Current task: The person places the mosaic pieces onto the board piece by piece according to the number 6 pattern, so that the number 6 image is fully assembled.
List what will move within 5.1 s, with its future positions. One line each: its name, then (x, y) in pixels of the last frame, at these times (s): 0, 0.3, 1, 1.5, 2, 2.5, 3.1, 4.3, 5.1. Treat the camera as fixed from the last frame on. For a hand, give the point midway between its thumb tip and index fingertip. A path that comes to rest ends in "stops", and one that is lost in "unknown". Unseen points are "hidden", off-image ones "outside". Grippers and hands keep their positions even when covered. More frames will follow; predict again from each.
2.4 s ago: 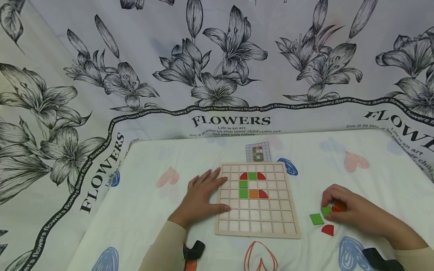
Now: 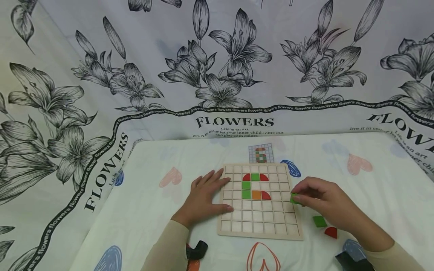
green square mosaic tile: (295, 199) (283, 196) (256, 196) (249, 197) (247, 204) stops
right hand: (290, 197) (278, 195) (253, 195) (244, 196) (244, 202) (242, 202) (241, 199) (254, 177) (273, 175)

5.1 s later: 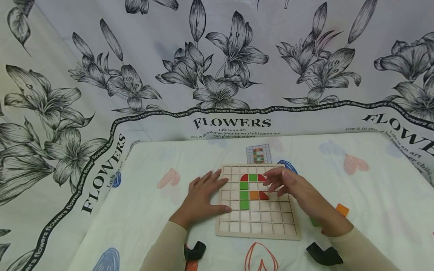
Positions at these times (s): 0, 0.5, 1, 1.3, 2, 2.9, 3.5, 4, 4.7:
green square mosaic tile: (315, 223) (315, 223) (315, 223) (315, 223) (315, 223) (314, 206) (315, 198) (310, 199) (302, 201)
right hand: (270, 175) (286, 180) (302, 186) (303, 194) (305, 215) (306, 209) (306, 203) (303, 200) (297, 200)

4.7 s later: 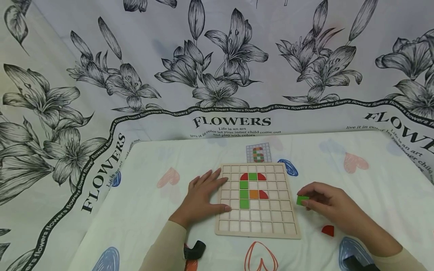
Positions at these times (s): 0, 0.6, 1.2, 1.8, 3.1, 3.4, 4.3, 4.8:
green square mosaic tile: (302, 200) (289, 199) (270, 192) (264, 204) stops
right hand: (297, 199) (283, 199) (266, 191) (260, 201) (259, 200) (259, 195) (273, 180) (290, 175)

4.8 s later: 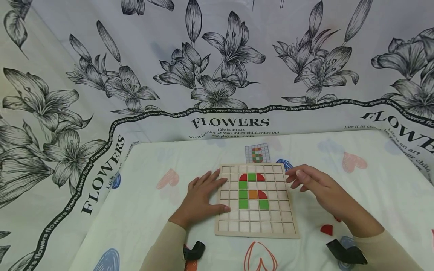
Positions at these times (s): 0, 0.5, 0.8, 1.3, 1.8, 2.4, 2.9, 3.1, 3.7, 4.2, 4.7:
red quarter-circle mosaic tile: (337, 215) (337, 215) (337, 215) (337, 215) (336, 209) (336, 200) (331, 202) (327, 201) (305, 202) (280, 205) (257, 205)
right hand: (288, 175) (311, 182) (320, 187) (326, 206) (331, 212) (330, 203) (327, 199) (324, 200) (302, 200) (275, 202) (251, 204)

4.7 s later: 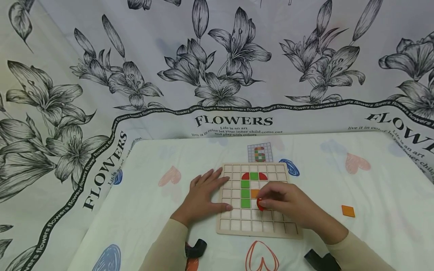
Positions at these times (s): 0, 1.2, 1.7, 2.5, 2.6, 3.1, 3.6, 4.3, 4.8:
red quarter-circle mosaic tile: (261, 204) (246, 213) stops
right hand: (255, 203) (240, 209) (238, 214) (237, 203) (238, 199) (248, 183) (264, 172) (301, 170) (329, 181)

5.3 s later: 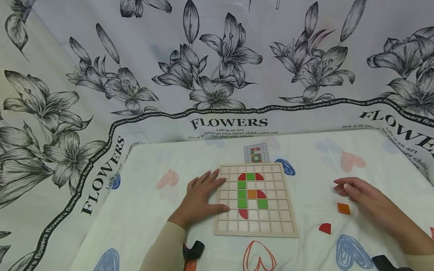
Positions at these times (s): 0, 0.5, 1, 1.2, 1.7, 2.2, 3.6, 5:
orange square mosaic tile: (344, 209) (344, 206) (348, 202) (347, 199) (338, 200) (328, 199) (264, 205) (253, 214)
right hand: (337, 188) (337, 205) (339, 203) (338, 199) (331, 201) (324, 198) (259, 205) (249, 213)

